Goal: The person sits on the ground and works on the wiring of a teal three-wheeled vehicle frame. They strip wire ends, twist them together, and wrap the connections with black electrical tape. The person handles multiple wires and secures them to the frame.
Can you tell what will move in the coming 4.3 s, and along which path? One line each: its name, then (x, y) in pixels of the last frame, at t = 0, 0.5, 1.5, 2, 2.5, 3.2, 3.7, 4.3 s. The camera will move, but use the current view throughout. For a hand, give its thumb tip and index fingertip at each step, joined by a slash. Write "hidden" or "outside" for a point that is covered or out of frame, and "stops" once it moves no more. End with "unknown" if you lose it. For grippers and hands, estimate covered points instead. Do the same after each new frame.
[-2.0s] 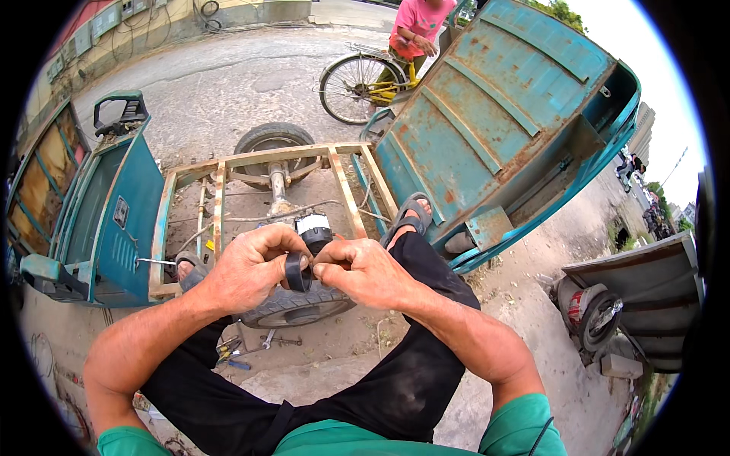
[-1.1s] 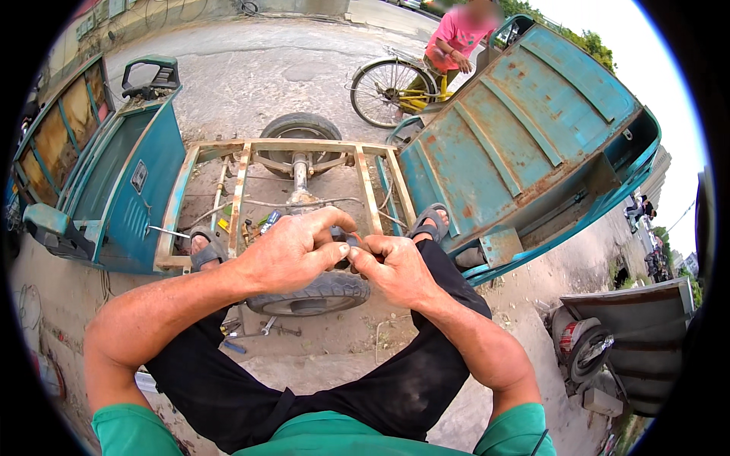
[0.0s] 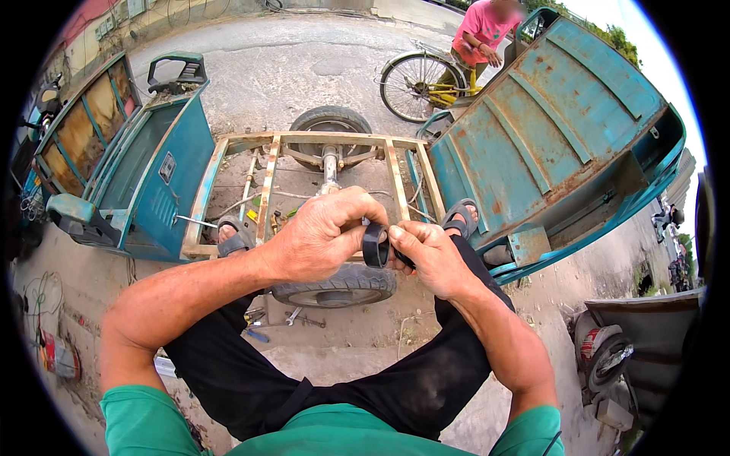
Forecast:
black electrical tape roll: (375, 245) (374, 213) (372, 258) (370, 238) (362, 209) (372, 230) (370, 221) (361, 266)
wire bundle with white connector: (391, 247) (383, 236) (395, 252) (391, 238) (374, 232) (378, 240) (373, 239) (373, 244)
left hand: (369, 227)/(386, 221) (374, 205)/(371, 214) (367, 244)/(398, 235) (365, 230)/(384, 217) (373, 195)/(366, 201) (360, 242)/(375, 214) (351, 244)/(360, 227) (356, 252)/(371, 237)
right hand: (390, 227)/(390, 257) (384, 246)/(391, 249) (380, 221)/(379, 249) (384, 211)/(387, 243) (388, 229)/(395, 253) (382, 226)/(394, 257) (380, 244)/(389, 238) (381, 249)/(381, 259)

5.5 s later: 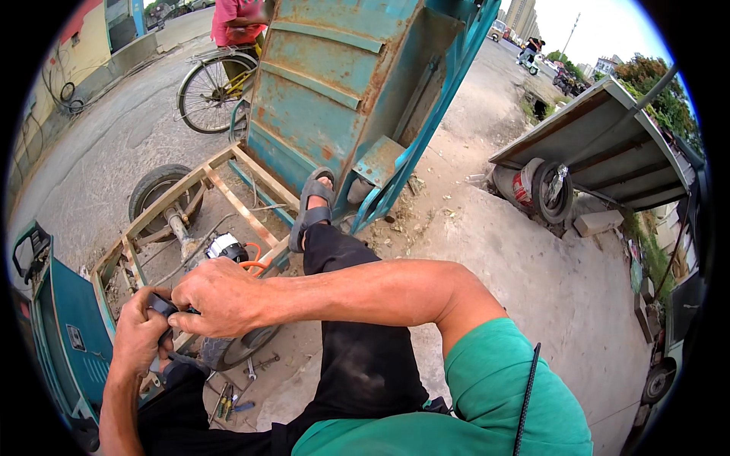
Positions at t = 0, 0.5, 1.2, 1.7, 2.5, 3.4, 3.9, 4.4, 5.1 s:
black electrical tape roll: (163, 307) (188, 303) (201, 331) (199, 324) (177, 329) (170, 295) (185, 318) (194, 302) (195, 322)
left hand: (165, 316)/(167, 296) (178, 336)/(171, 285) (184, 342)/(187, 325) (183, 323)/(172, 291) (162, 317)/(165, 306) (166, 314)/(156, 275) (175, 325)/(168, 307) (152, 331)/(149, 305) (146, 326)/(141, 303)
right hand: (178, 321)/(196, 307) (203, 323)/(205, 300) (209, 331)/(191, 306) (196, 302)/(209, 300) (192, 296)/(195, 297) (192, 306)/(199, 295) (197, 309)/(185, 292) (200, 294)/(195, 279) (197, 284)/(197, 296)

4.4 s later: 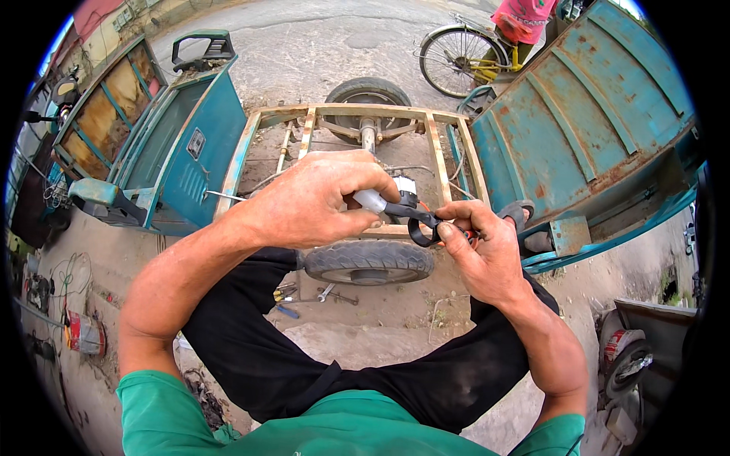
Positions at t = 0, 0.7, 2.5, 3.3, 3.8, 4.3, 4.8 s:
black electrical tape roll: (424, 229) (415, 247) (430, 237) (427, 240) (420, 227) (416, 217) (429, 239)
wire bundle with white connector: (419, 215) (416, 224) (428, 203) (433, 201) (436, 194) (422, 219) (419, 222)
left hand: (364, 217)/(389, 196) (358, 207)/(375, 185) (391, 256)/(406, 225) (409, 268)/(408, 247) (408, 257)/(402, 239) (418, 225)/(402, 228) (399, 255)/(426, 211)
right hand: (441, 229)/(443, 213) (461, 223)/(431, 227) (437, 233)/(436, 218) (437, 222)/(432, 221) (437, 214)/(435, 210) (429, 229)/(426, 209) (430, 232)/(425, 225)

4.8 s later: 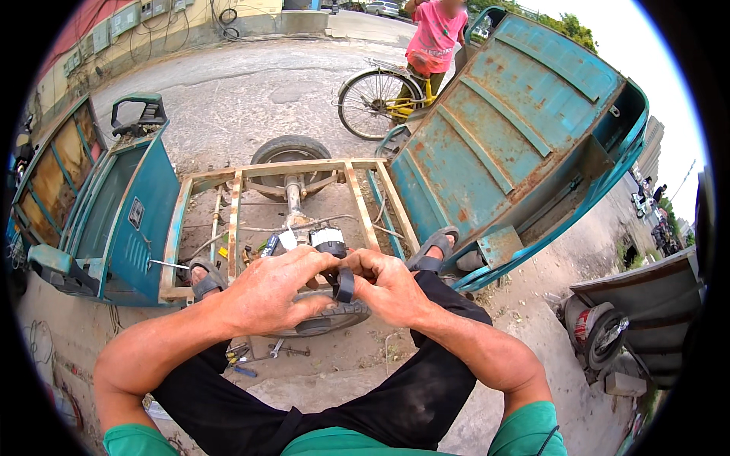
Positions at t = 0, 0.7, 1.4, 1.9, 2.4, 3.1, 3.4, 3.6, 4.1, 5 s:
black electrical tape roll: (343, 285) (333, 254) (325, 293) (327, 299) (326, 302) (318, 268) (324, 269) (331, 263) (344, 259) (333, 304)
wire bundle with white connector: (334, 271) (338, 275) (335, 280) (335, 283) (343, 289) (333, 284) (337, 287) (343, 282) (331, 276) (336, 287)
left hand: (320, 302)/(335, 261) (323, 276)/(321, 244) (316, 291)/(330, 277) (315, 286)/(329, 270) (318, 286)/(336, 275) (321, 261)/(320, 257) (322, 266)/(317, 263) (328, 272)/(325, 267) (316, 290)/(317, 278) (314, 291)/(315, 285)
right hand: (346, 278)/(342, 272) (342, 278)/(350, 244) (347, 288)/(338, 275) (351, 290)/(341, 275) (343, 287)/(335, 281) (340, 291)/(336, 278) (333, 295)/(337, 276) (335, 288)/(344, 262) (346, 281)/(354, 275) (342, 289)/(342, 278)

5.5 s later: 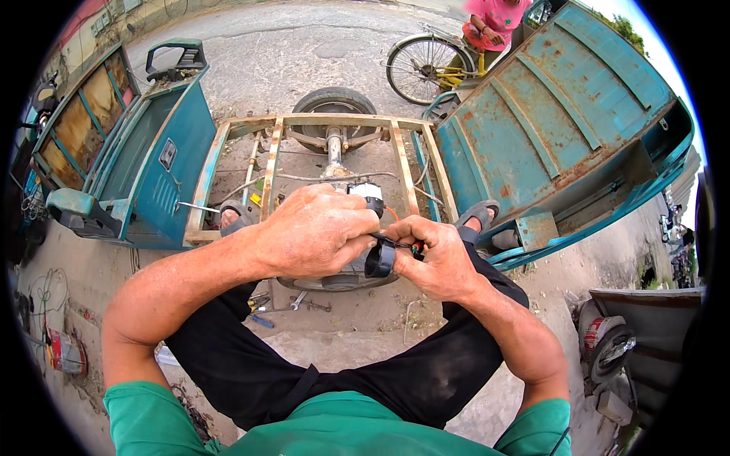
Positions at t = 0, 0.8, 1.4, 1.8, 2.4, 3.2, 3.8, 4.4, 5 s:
black electrical tape roll: (380, 259) (378, 271) (377, 234) (378, 215) (400, 197) (374, 211) (381, 224) (372, 223) (372, 215)
wire bundle with white connector: (391, 242) (398, 238) (395, 228) (389, 238) (389, 224) (385, 227) (398, 227) (391, 214) (387, 231)
left hand: (358, 244)/(365, 231) (375, 256)/(392, 246) (357, 212)/(379, 208) (358, 206)/(370, 194) (373, 234)/(397, 203) (361, 235)/(361, 221) (358, 225)/(389, 214) (362, 208)/(380, 200) (363, 201)/(368, 206)
right hand: (394, 256)/(388, 234) (396, 233)/(385, 245) (396, 230)/(386, 236) (389, 237)/(386, 242) (402, 221)/(391, 240) (391, 236)/(394, 222) (399, 233)/(397, 234) (394, 225)/(392, 221) (390, 237)/(395, 223)

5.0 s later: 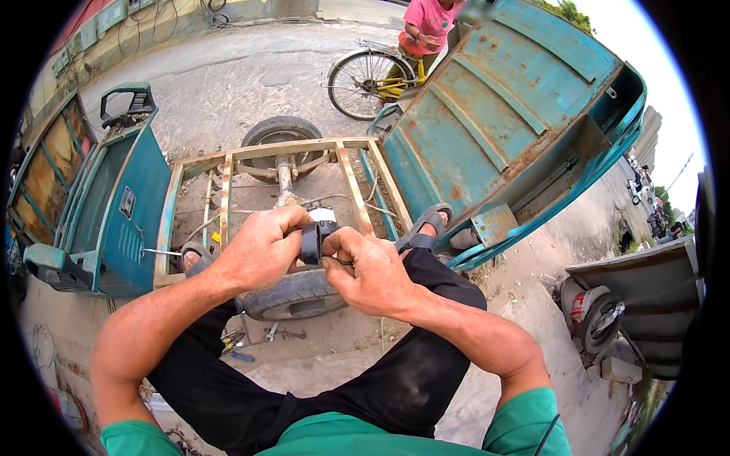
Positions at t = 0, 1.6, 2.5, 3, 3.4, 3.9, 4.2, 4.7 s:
black electrical tape roll: (310, 243) (317, 240) (310, 271) (310, 269) (306, 250) (307, 264) (309, 269) (307, 249)
left hand: (299, 231)/(306, 235) (312, 225)/(314, 209) (299, 266)/(321, 248) (299, 253)/(321, 248) (307, 242)/(315, 234) (299, 255)/(310, 249) (307, 262)/(316, 253) (306, 238)/(310, 239)
right hand: (329, 262)/(332, 248) (324, 254)/(335, 249) (320, 262)/(328, 267) (328, 255)/(333, 275) (331, 255)/(339, 261) (331, 272)/(344, 273) (328, 261)/(333, 278) (331, 265)/(339, 264)

